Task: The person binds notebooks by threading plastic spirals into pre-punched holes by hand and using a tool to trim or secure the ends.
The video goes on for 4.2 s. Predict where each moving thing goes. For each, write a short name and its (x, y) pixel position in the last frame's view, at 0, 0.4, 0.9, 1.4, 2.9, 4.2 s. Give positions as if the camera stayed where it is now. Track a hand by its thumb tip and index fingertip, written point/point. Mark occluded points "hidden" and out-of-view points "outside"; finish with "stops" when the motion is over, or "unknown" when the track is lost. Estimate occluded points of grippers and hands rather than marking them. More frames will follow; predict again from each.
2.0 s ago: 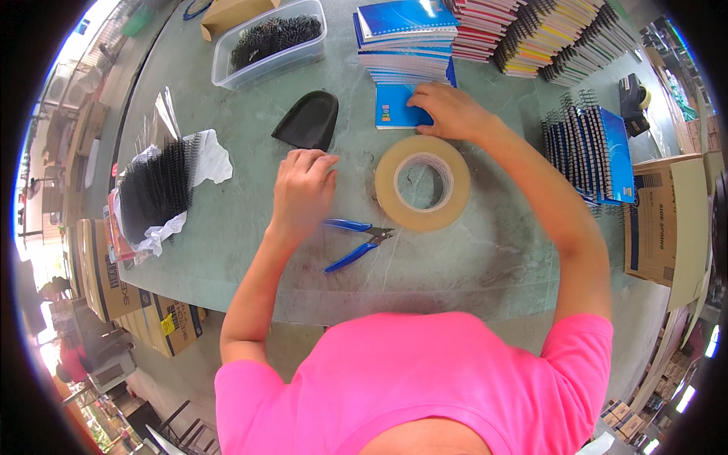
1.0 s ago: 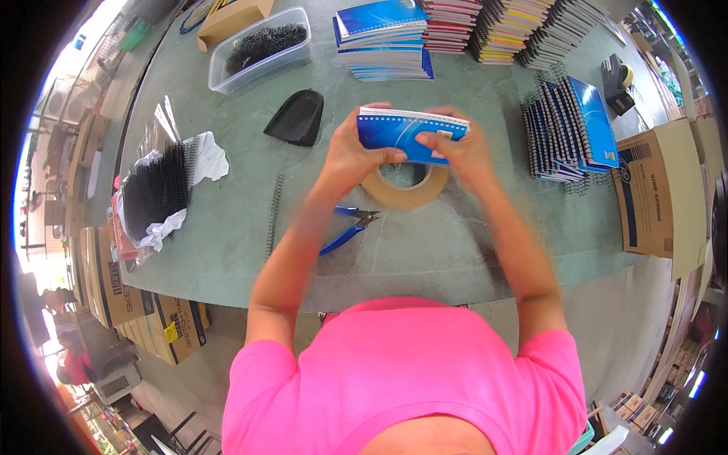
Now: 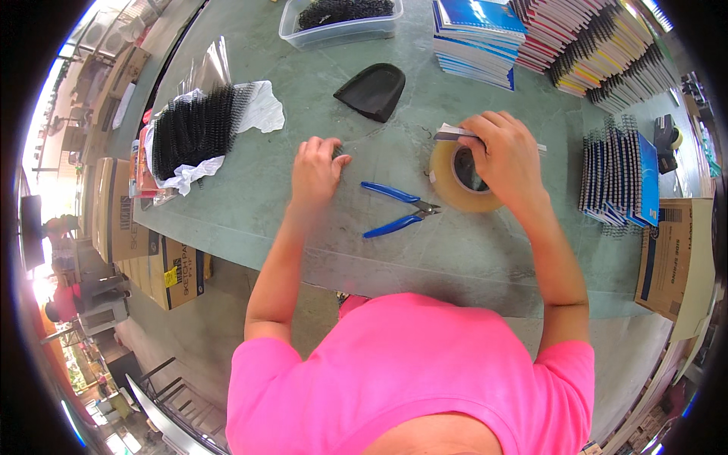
blue notebook: (483, 140) (481, 131) (487, 130) (485, 129) (471, 117) (496, 119)
black rubber pad: (373, 91) (373, 91) (373, 91) (373, 91) (378, 94) (424, 61)
black plastic spiral: (371, 148) (392, 126) (487, 339) (419, 127) hidden hidden
left hand: (348, 151)/(338, 140) (391, 127)/(396, 113) outside/(491, 441) (428, 129)/(424, 120) (414, 75)/(401, 49) (420, 48)/(415, 2)
right hand: (467, 138)/(466, 131) (464, 131)/(464, 119) (459, 122)/(459, 111) (458, 123)/(451, 114) (459, 124)/(454, 107) (512, 127)/(514, 123)

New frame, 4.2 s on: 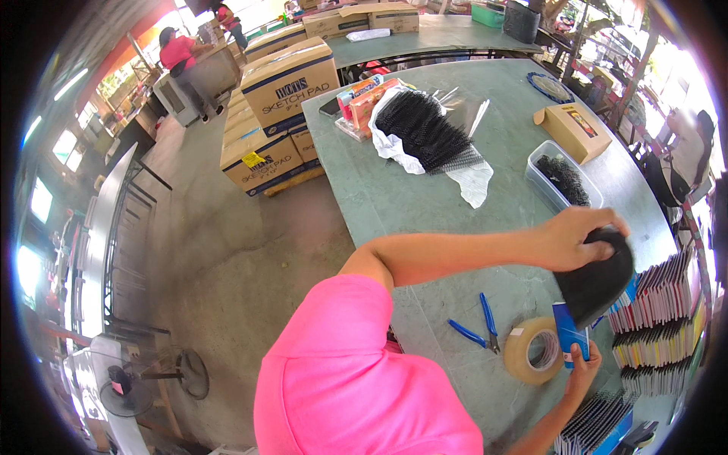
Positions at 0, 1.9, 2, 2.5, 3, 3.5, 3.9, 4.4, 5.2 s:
blue notebook: (571, 336) (569, 316) (571, 328) (564, 327) (566, 324) (562, 330) (568, 330) stops
black rubber pad: (595, 276) (539, 332) (569, 316) (572, 324) (539, 362) (497, 374) stops
black plastic spiral: hidden (564, 282) (565, 287) (566, 309) (566, 296) (559, 321) (564, 319) (559, 301) (562, 305)
left hand: (598, 269)/(617, 248) (551, 310)/(568, 304) (562, 309)/(578, 304) (576, 305)/(592, 299) (550, 348)/(561, 346) (568, 323)/(576, 319) (565, 332)/(577, 319) (568, 329)/(584, 320) (577, 335)/(584, 325)
right hand: (575, 347)/(577, 347) (572, 326)/(576, 318) (571, 330)/(576, 321) (561, 331)/(569, 320) (566, 336)/(576, 322) (565, 339)/(573, 328) (569, 341)/(576, 335) (566, 333)/(569, 325) (589, 343)/(593, 331)

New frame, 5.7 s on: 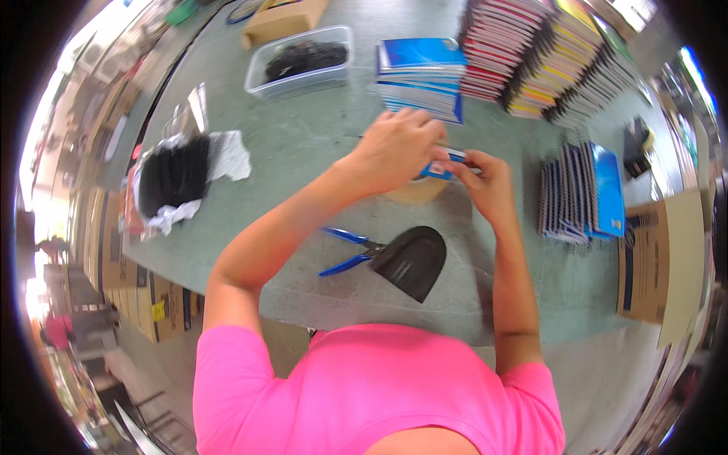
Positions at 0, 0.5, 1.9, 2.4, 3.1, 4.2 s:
blue notebook: (430, 166) (416, 163) (504, 173) (622, 204) (613, 198) (613, 198)
black plastic spiral: (404, 148) (401, 149) (494, 162) (606, 197) (598, 196) (598, 196)
left hand: (438, 158)/(433, 144) (453, 163)/(455, 152) (484, 198)/(490, 176) (510, 234)/(526, 220) (502, 125)/(492, 88) (398, 47)/(396, 47)
right hand: (447, 165)/(453, 165) (447, 168)/(453, 168) (524, 201)/(531, 178) (628, 191)/(637, 173) (652, 240)/(647, 222) (353, 372)/(332, 365)

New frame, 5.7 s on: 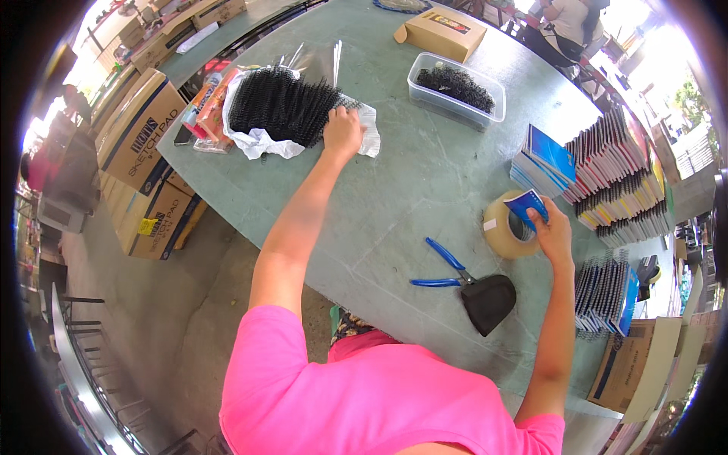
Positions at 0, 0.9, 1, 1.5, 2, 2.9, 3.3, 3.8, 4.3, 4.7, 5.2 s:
blue notebook: (527, 208) (537, 218) (536, 220) (533, 220) (533, 218) (540, 221) (540, 221) (546, 230) (547, 233) (542, 217) (548, 230)
black rubber pad: (488, 303) (488, 303) (488, 303) (488, 303) (488, 303) (516, 181) (525, 227) (535, 227) (540, 235) (524, 258) (501, 279)
black plastic spiral: (347, 107) (445, 164) (455, 178) (499, 188) (490, 182) (493, 173) (494, 169) (510, 182) (513, 195) (523, 191) (526, 203)
left hand: (362, 125)/(355, 116) (461, 146)/(463, 149) (478, 162)/(479, 163) (510, 191)/(509, 182) (489, 188)/(488, 180) (511, 190)/(527, 176) (525, 206)/(539, 197) (533, 206)/(549, 198) (545, 212)/(561, 204) (531, 251)/(546, 241) (538, 225)/(542, 218)
right hand: (526, 212)/(532, 201) (525, 212)/(524, 200) (525, 211)/(524, 200) (518, 207)/(516, 200) (511, 196)/(516, 188) (543, 228)/(543, 214) (539, 227)/(540, 217) (535, 230)/(537, 218) (529, 234)/(530, 217) (533, 232)/(534, 218) (543, 238)/(549, 227)

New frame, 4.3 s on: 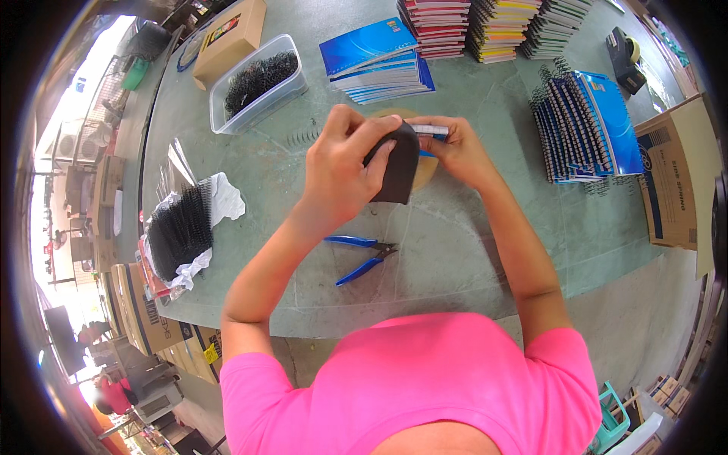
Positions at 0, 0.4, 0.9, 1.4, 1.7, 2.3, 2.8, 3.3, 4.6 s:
blue notebook: (419, 135) (395, 125) (410, 139) (410, 140) (403, 137) (399, 140) (397, 140) (396, 136) (412, 137)
black rubber pad: (392, 160) (412, 187) (412, 223) stops
black plastic spiral: (353, 132) (361, 116) (372, 127) (366, 125) (360, 136) (356, 137) (362, 127) (369, 130) (381, 125)
left hand: (374, 131)/(379, 107) (409, 177)/(414, 153) (402, 136)/(398, 125) (395, 136)/(390, 125) (396, 135)/(390, 119) (396, 136)/(389, 127) (391, 136)/(384, 116) (396, 136)/(385, 119) (413, 134)/(408, 119)
right hand: (409, 147)/(396, 129) (413, 140)/(403, 124) (427, 138)/(423, 121) (428, 146)/(417, 131) (413, 139)/(408, 129) (413, 137)/(406, 124) (408, 134)/(404, 122) (413, 128)/(406, 116) (432, 138)/(427, 125)

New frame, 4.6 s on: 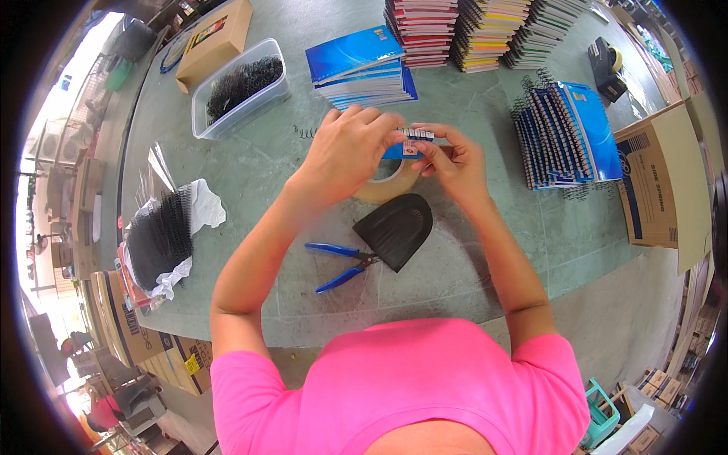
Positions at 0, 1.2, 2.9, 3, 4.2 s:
blue notebook: (395, 146) (594, 130) stops
blue notebook: (354, 53) (354, 53) (350, 53) (357, 66) (368, 153)
black plastic spiral: (364, 133) (577, 133) stops
left hand: (398, 142)/(393, 128) (374, 138)/(371, 87) (326, 83)/(332, 73) (327, 85)/(335, 75) (218, 179)/(211, 182)
right hand: (415, 146)/(410, 133) (531, 143)/(522, 98) (494, 424)/(471, 406) (482, 382)/(462, 341) (364, 151)/(361, 141)

